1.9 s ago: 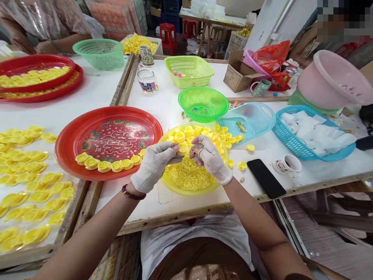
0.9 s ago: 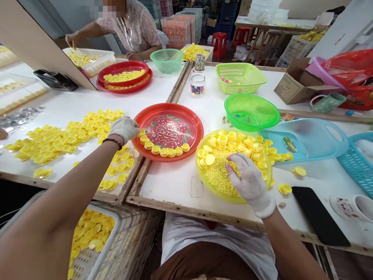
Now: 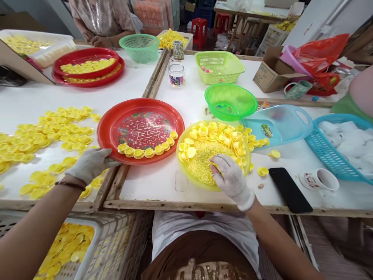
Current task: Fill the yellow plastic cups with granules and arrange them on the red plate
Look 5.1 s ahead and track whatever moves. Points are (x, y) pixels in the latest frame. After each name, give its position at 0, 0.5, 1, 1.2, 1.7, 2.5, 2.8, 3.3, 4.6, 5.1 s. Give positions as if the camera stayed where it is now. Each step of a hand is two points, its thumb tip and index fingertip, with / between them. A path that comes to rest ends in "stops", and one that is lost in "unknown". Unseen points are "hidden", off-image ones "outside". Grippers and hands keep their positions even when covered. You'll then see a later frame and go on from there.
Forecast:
round red patterned plate: (144, 133) (142, 140) stops
small yellow plastic cup: hidden hidden hidden hidden (216, 157) (189, 150) (129, 154) hidden (131, 164) (131, 164)
right hand: (214, 167)/(209, 162) (203, 155)/(199, 149) (200, 148)/(204, 153) (218, 135)/(217, 142) (235, 128)/(229, 137) (224, 135)/(224, 143) (207, 152)/(207, 154) (200, 156)/(206, 158) (247, 122)/(235, 136) (249, 119)/(237, 134)

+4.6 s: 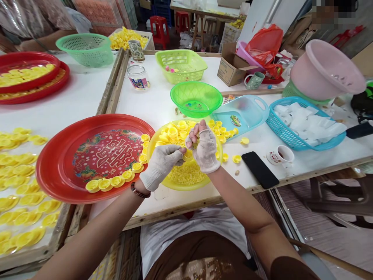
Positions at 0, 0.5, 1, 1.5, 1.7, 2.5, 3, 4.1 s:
small yellow plastic cup: (188, 154) (189, 153) (91, 166) (77, 188) (77, 189) stops
small yellow plastic cup: hidden hidden hidden hidden hidden (177, 147) (187, 155) (180, 150)
left hand: (189, 149)/(185, 157) (189, 149)/(185, 156) (86, 161)/(87, 163) (84, 164)/(89, 166) (109, 154)/(114, 155) (162, 149)/(167, 144) (179, 157)/(185, 154) (176, 150)/(175, 151)
right hand: (204, 119)/(198, 134) (206, 116)/(200, 131) (176, 152)/(183, 158) (173, 164)/(179, 159) (173, 165)/(178, 161) (183, 135)/(186, 147) (194, 121)/(189, 136) (183, 133)/(186, 143)

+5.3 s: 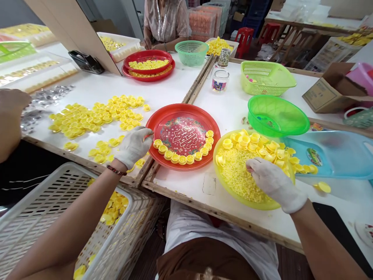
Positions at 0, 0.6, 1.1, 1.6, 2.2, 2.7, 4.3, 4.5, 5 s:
round red patterned plate: (183, 136) (181, 137) (175, 137) (183, 141) stops
small yellow plastic cup: (157, 143) (156, 145) (164, 159) stops
small yellow plastic cup: hidden hidden hidden hidden (241, 144) (262, 163) hidden (161, 156) (161, 156)
left hand: (151, 137)/(154, 135) (145, 133)/(144, 132) (154, 147)/(151, 152) (195, 142)/(190, 148) (241, 145)/(237, 143) (270, 161)/(257, 160) (208, 140)/(205, 144) (237, 136)/(234, 139) (254, 156)/(249, 155)
right hand: (252, 168)/(250, 173) (160, 144)/(159, 148) (229, 166)/(225, 162) (235, 169)/(237, 168) (280, 139)/(273, 149) (301, 134)/(285, 147) (237, 167)/(242, 168) (237, 166)/(241, 170) (297, 137)/(281, 152)

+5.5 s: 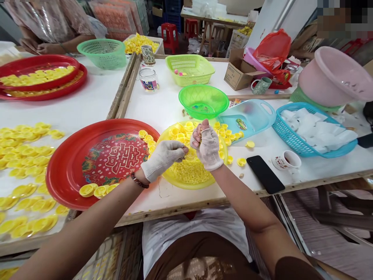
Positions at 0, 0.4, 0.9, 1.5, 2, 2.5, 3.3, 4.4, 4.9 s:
small yellow plastic cup: (190, 154) (180, 150) (80, 180) (77, 185) stops
small yellow plastic cup: hidden hidden hidden hidden (181, 154) (189, 153) (191, 155) (167, 144) (62, 176)
left hand: (190, 150)/(187, 153) (177, 147)/(177, 149) (75, 177)/(79, 179) (156, 155)/(153, 160) (173, 147)/(173, 150) (184, 151)/(182, 153) (195, 148)/(185, 154) (164, 140)/(163, 143) (59, 170)/(64, 173)
right hand: (205, 119)/(202, 135) (191, 133)/(196, 144) (183, 151)/(190, 155) (179, 160)/(186, 163) (193, 122)/(194, 136) (202, 119)/(198, 134) (204, 120)/(200, 135) (191, 147)/(189, 147) (188, 157)/(186, 155)

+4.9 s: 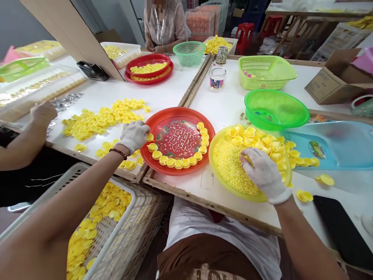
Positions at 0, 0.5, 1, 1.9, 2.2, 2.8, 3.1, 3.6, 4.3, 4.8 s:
small yellow plastic cup: hidden hidden (246, 143) (249, 147) (245, 148) (229, 145) (164, 128) (161, 130) (156, 133) (156, 133)
small yellow plastic cup: hidden hidden hidden hidden hidden hidden hidden hidden (256, 145) (263, 155)
right hand: (244, 159)/(241, 156) (229, 159)/(233, 164) (279, 129)/(271, 143) (274, 134)/(270, 145) (259, 138)/(259, 148) (253, 144)/(251, 149) (243, 154)/(244, 159) (230, 163)/(235, 161) (280, 124)/(268, 139) (287, 126)/(273, 139)

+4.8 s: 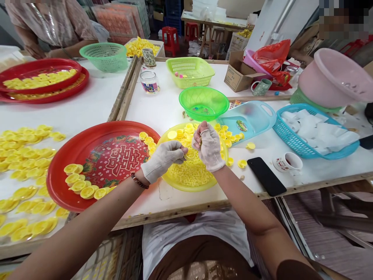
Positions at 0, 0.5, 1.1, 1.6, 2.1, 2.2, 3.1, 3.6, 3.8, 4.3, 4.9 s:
small yellow plastic cup: (190, 154) (141, 140) (74, 163) stops
small yellow plastic cup: hidden hidden hidden (176, 134) (189, 153) (190, 154) (185, 152) (186, 157) (185, 156) (84, 147) (73, 155)
left hand: (191, 151)/(183, 152) (139, 138)/(138, 140) (77, 152)/(74, 155) (173, 136)/(174, 135) (185, 154)/(189, 150) (185, 155)/(189, 150) (185, 151)/(183, 150) (186, 154)/(186, 154) (185, 155)/(185, 154) (83, 143)/(86, 146) (150, 131)/(149, 137)
right hand: (203, 121)/(201, 133) (183, 156)/(187, 160) (179, 169)/(184, 163) (184, 140)/(193, 150) (196, 121)/(195, 132) (197, 122)/(196, 133) (191, 136)/(189, 143) (196, 120)/(192, 131) (197, 118)/(194, 130) (184, 157)/(185, 160) (178, 164)/(184, 169)

